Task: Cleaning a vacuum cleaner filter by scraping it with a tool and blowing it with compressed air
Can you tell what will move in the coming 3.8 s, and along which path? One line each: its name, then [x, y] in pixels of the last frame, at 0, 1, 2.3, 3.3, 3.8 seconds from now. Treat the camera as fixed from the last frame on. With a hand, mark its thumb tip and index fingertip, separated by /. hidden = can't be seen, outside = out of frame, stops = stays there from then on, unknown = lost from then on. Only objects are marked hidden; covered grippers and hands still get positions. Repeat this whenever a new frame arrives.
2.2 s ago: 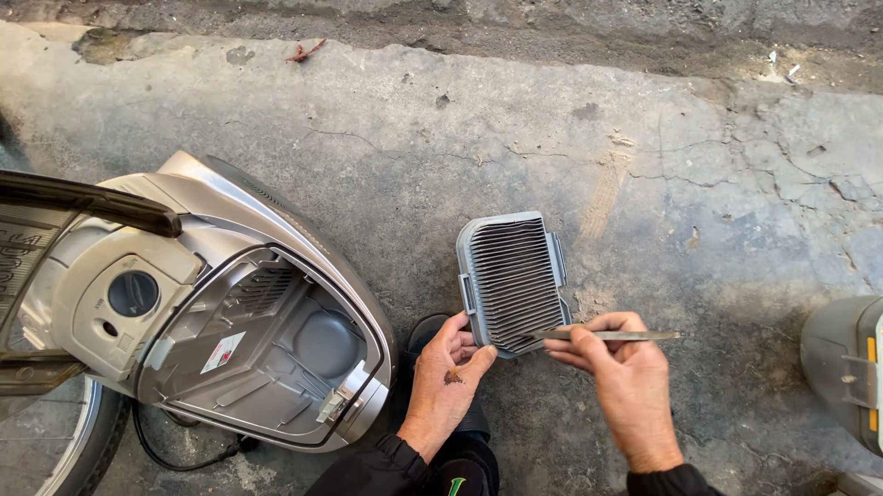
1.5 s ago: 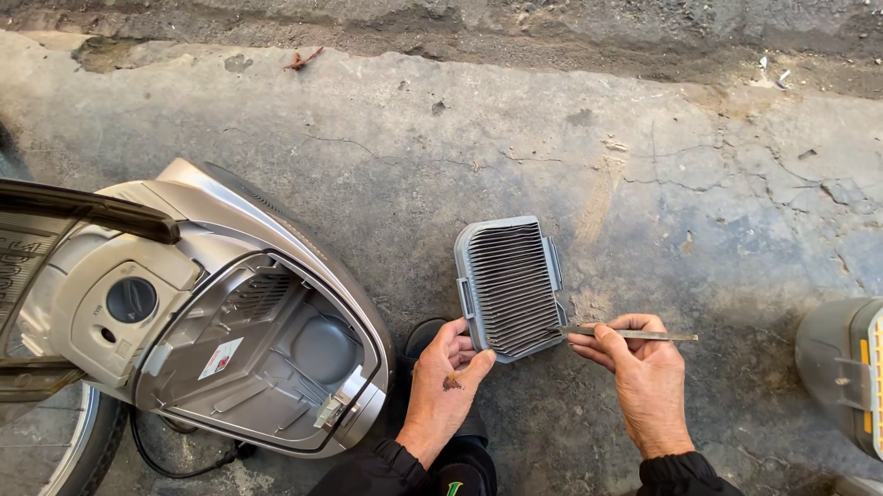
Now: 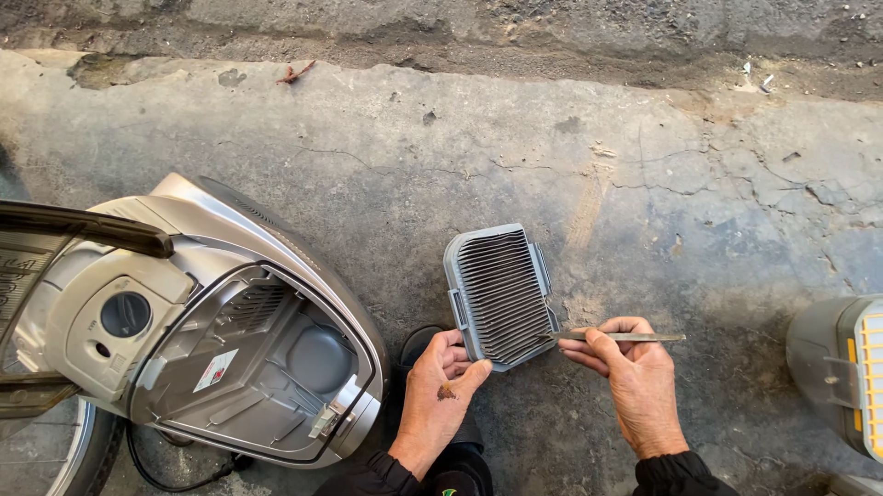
metal tweezers: [614, 336] [598, 353] [618, 332] [607, 331] [611, 339]
left hand: [489, 363]/[475, 336] [510, 373]/[489, 350] [515, 373]/[489, 353] [500, 359]/[479, 335] [502, 361]/[479, 341]
right hand: [591, 332]/[601, 335] [577, 345]/[577, 344] [596, 325]/[604, 329] [592, 322]/[601, 325] [589, 327]/[597, 331]

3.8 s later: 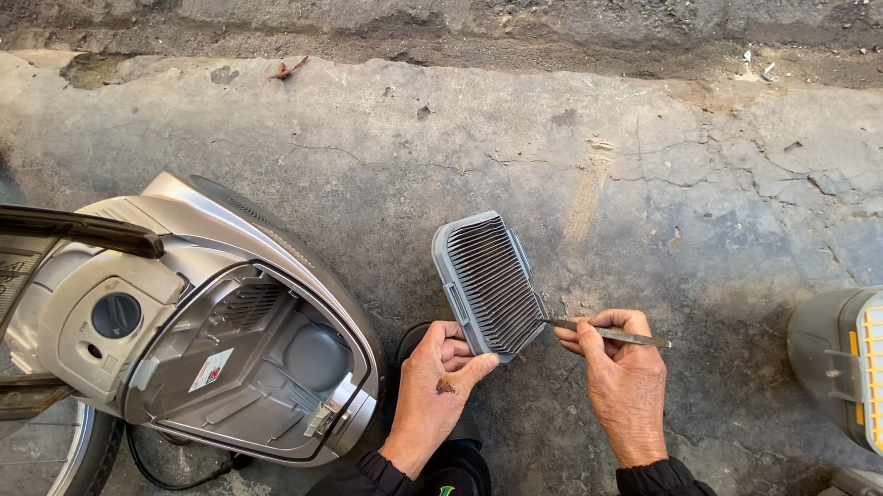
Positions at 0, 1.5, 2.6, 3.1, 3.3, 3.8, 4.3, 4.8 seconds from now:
metal tweezers: [607, 333] [596, 332] [589, 331] [585, 327] [584, 323] [583, 313] [580, 314] [571, 314]
left hand: [496, 357]/[474, 337] [496, 358]/[470, 337] [480, 347]/[464, 317] [476, 344]/[461, 311] [475, 342]/[457, 308] [472, 341]/[448, 306] stops
right hand: [585, 322]/[592, 326] [575, 324]/[578, 327] [572, 327]/[585, 327] [563, 324]/[577, 324] [555, 321]/[570, 322] [561, 308]/[572, 311] [554, 311]/[567, 312] [545, 312]/[556, 315]

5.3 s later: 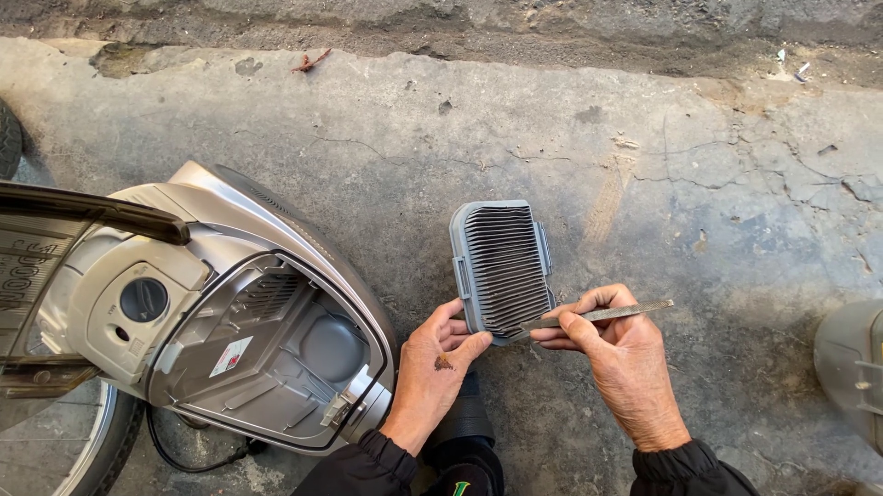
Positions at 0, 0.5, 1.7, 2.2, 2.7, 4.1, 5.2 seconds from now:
metal tweezers: [593, 316] [626, 317] [620, 322] [606, 326] [629, 315] [611, 337] [620, 341]
left hand: [490, 336]/[466, 298] [495, 339]/[471, 305] [501, 343]/[481, 312] [499, 344]/[482, 315] [498, 344]/[478, 315] [520, 353]/[497, 331] [501, 345]/[483, 320]
right hand: [566, 313]/[580, 314] [603, 313]/[615, 314] [594, 318]/[605, 318] [582, 323]/[593, 323] [609, 314]/[621, 315] [592, 334]/[594, 333] [592, 338]/[604, 338]

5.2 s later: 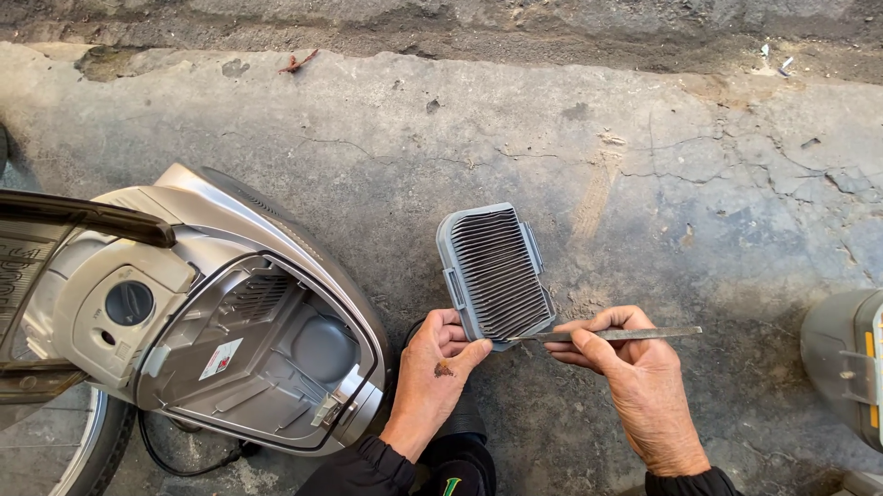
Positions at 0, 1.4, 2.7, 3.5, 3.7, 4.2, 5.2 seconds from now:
metal tweezers: [607, 335] [607, 319] [593, 307] stops
right hand: [579, 333]/[591, 332] [580, 315]/[593, 317] [566, 307]/[578, 310] stops

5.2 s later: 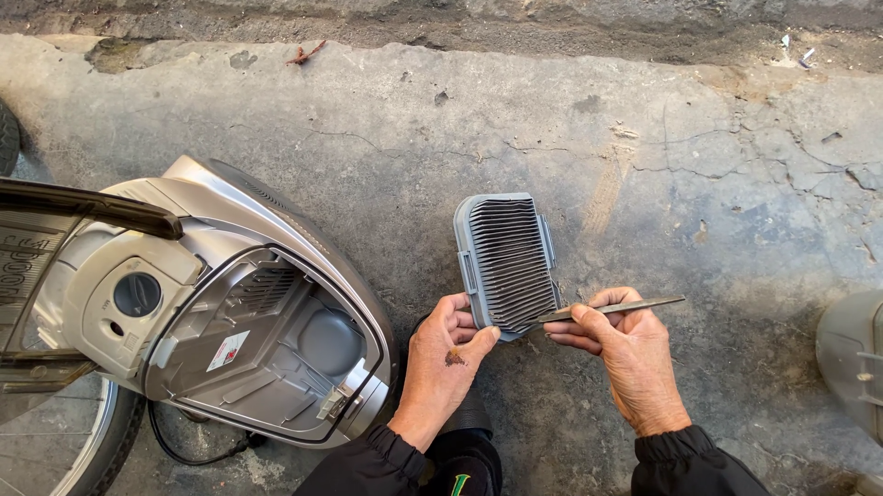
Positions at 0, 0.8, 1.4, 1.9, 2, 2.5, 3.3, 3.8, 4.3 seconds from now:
metal tweezers: [606, 309] [604, 314] [601, 312] [615, 306] [608, 310] [611, 307] [639, 305] [632, 306] [624, 309]
right hand: [577, 309]/[592, 309] [574, 312]/[588, 313] [573, 310]/[589, 312] [585, 307]/[601, 307] [577, 307]/[593, 309] [583, 304]/[599, 304] [604, 304]/[620, 304] [601, 304]/[618, 305] [595, 305]/[612, 303]

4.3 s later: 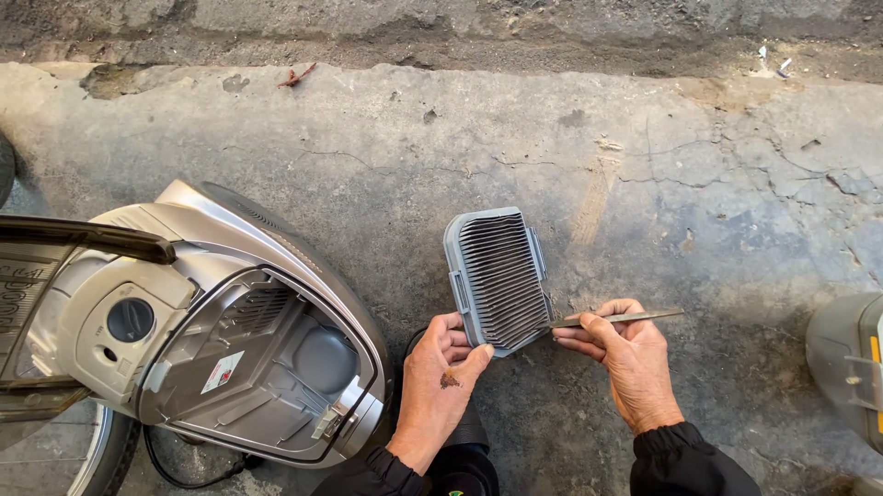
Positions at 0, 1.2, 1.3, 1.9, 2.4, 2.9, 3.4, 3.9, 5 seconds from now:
metal tweezers: [613, 318] [616, 327] [614, 327] [587, 326] [601, 329] [615, 332] [615, 324] [605, 322] [602, 322]
left hand: [489, 346]/[467, 316] [491, 349]/[473, 323] [491, 348]/[474, 323] [501, 348]/[484, 327] stops
right hand: [584, 315]/[600, 313] [591, 321]/[601, 323] [590, 321]/[601, 323] [570, 325]/[577, 327] [576, 323]/[585, 326] [588, 323]/[597, 327] [590, 316]/[601, 321] [577, 317]/[588, 320] [577, 317]/[583, 322]

